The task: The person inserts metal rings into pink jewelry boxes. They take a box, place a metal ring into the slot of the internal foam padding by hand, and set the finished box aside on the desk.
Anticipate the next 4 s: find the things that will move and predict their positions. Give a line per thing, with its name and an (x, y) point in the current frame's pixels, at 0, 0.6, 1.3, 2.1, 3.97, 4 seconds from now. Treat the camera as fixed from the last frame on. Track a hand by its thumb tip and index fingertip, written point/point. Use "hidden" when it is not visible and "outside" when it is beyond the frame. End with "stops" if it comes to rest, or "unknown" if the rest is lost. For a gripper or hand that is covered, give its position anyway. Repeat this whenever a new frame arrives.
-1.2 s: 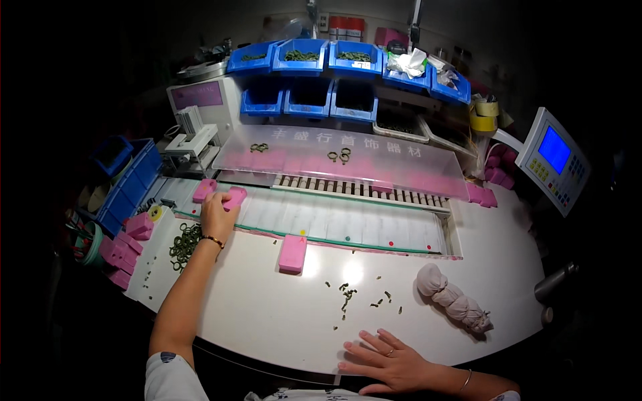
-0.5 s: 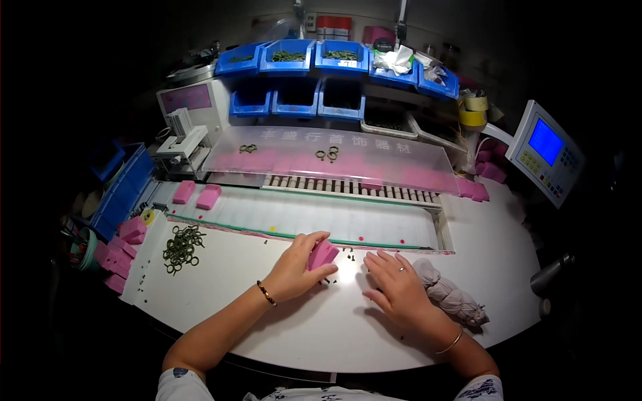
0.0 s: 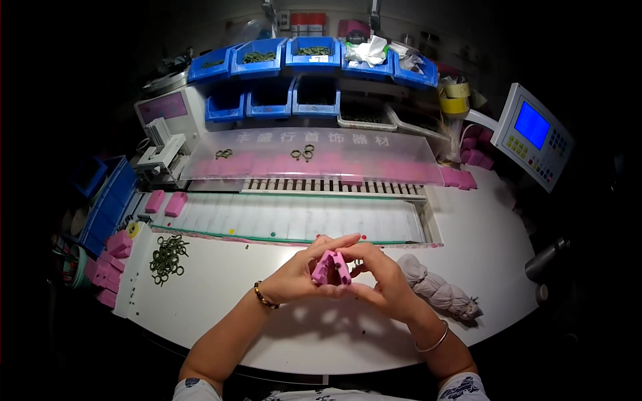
pink rectangular box: (331, 270) (344, 278) (331, 293) (331, 304) (325, 277) (322, 278)
knotted gray cloth pouch: (438, 289) (438, 289) (438, 289) (438, 289) (433, 270) (431, 261)
dark green ring: hidden hidden (325, 279) (346, 262) hidden hidden
left hand: (344, 295)/(356, 236) (336, 255)/(353, 254) (325, 252)/(330, 266) (342, 268)/(345, 272) (320, 234)/(344, 249) (317, 238)/(343, 252)
right hand: (344, 288)/(341, 253) (356, 272)/(344, 249) (333, 286)/(338, 272) (351, 281)/(352, 278) (419, 275)/(415, 239) (421, 266)/(418, 231)

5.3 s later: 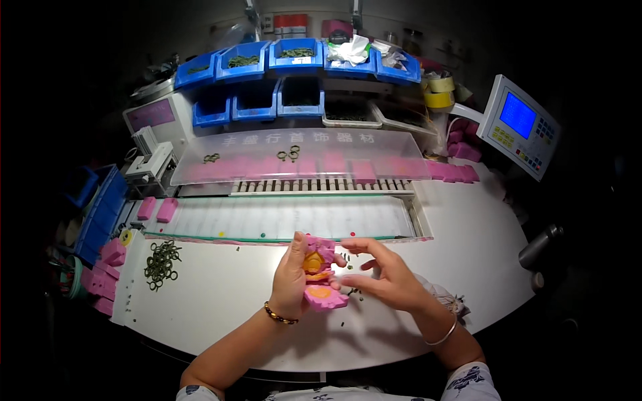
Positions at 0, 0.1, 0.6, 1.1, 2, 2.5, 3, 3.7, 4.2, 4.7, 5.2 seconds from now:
pink rectangular box: (321, 273) (327, 275) (340, 272) (345, 275) (337, 276) (337, 279) (341, 275) (333, 262) (336, 274) (335, 261) (231, 208)
left hand: (292, 231)/(326, 247) (293, 235)/(324, 248) (338, 271)/(333, 248) (330, 273)/(325, 253) (329, 267)/(328, 260) (330, 274)/(326, 251) (326, 271)/(325, 248) (318, 259)/(326, 248) (323, 266)/(329, 258) (338, 279)/(329, 253) (235, 217)/(224, 211)
right hand: (345, 284)/(346, 248) (327, 286)/(330, 254) (349, 260)/(354, 252) (339, 277)/(337, 254) (336, 277)/(344, 269) (342, 275)/(341, 260) (347, 270)/(347, 254) (351, 260)/(341, 249) (340, 273)/(344, 261) (349, 256)/(345, 252) (412, 245)/(408, 234)

